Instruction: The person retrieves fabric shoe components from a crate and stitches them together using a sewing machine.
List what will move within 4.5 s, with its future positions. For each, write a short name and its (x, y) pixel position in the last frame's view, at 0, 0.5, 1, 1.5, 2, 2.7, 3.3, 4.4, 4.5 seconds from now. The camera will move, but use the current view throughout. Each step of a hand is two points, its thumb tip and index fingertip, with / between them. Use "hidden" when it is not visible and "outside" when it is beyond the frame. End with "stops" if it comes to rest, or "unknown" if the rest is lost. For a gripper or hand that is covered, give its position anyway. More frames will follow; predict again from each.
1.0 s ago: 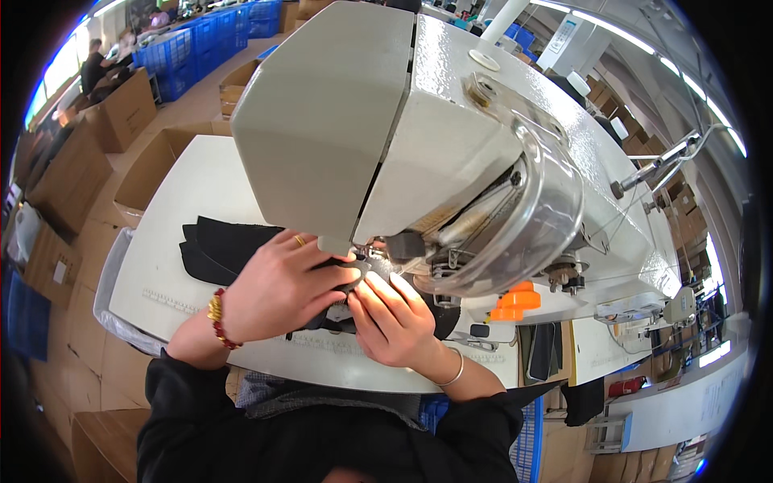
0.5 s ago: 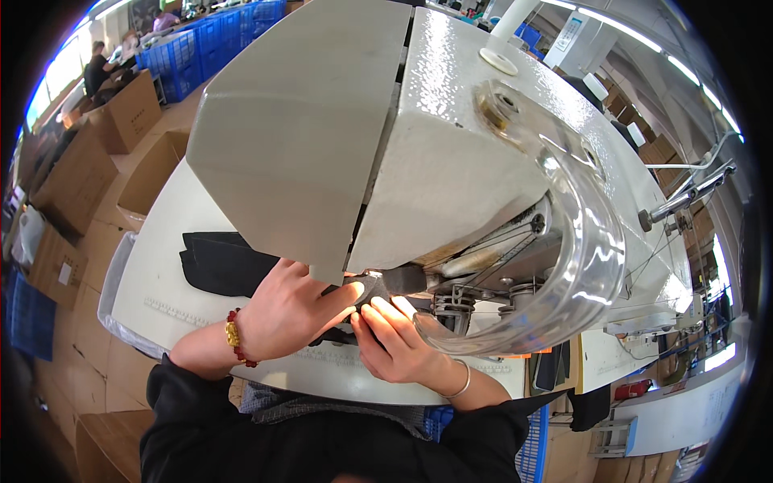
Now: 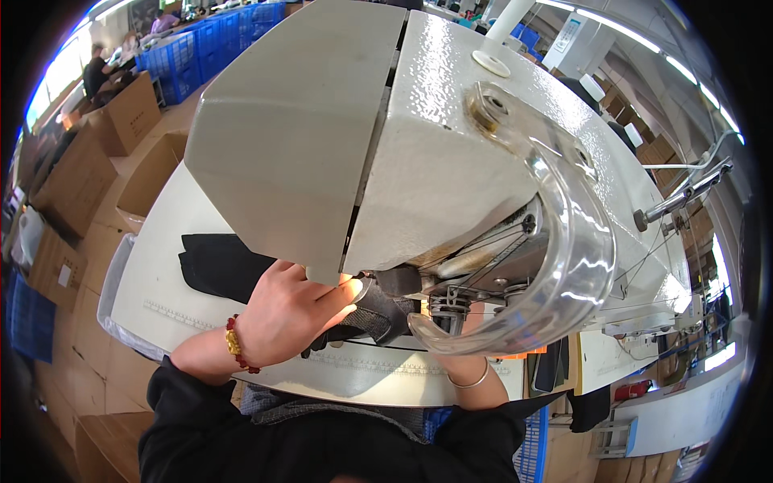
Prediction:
black fabric shoe upper: (372, 309) (372, 302) (344, 302) (346, 308) (360, 321) (342, 322) (343, 319) (357, 316) (358, 314)
left hand: (345, 311)/(353, 290) (345, 303)/(352, 287) (301, 309)/(337, 301) (307, 334)/(340, 306) (357, 328)/(365, 299) (315, 320)/(346, 311) (322, 338)/(344, 328) (329, 326)/(342, 318) (329, 325)/(342, 316)
right hand: (415, 314)/(416, 292) (376, 321)/(370, 301) (381, 325)/(371, 314) (397, 313)/(379, 300) (365, 323)/(366, 335) (355, 337)/(359, 330) (362, 330)/(360, 344) (362, 338)/(359, 330) (363, 336)/(360, 328)

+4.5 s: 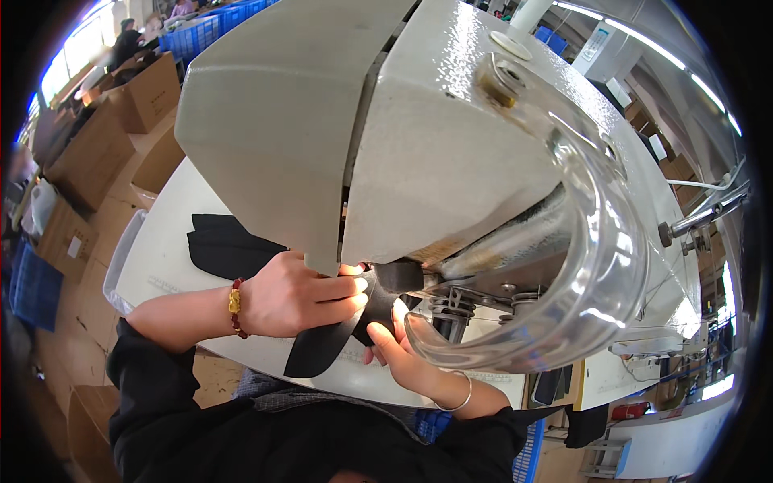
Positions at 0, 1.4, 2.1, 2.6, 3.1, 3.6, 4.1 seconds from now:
black fabric shoe upper: (361, 307) (350, 292) (365, 314) (367, 315) (386, 312) (362, 278) hidden
left hand: (331, 315)/(344, 307) (319, 278)/(335, 273) (339, 326)/(331, 312) (350, 303)/(336, 288) (350, 284)/(354, 277) (345, 263)/(347, 246) (349, 263)/(344, 254)
right hand: (365, 329)/(363, 321) (369, 306)/(368, 290) (366, 357)/(404, 339) (402, 315)/(396, 302) (431, 303)/(436, 275) (387, 319)/(377, 304) (417, 305)/(404, 299)

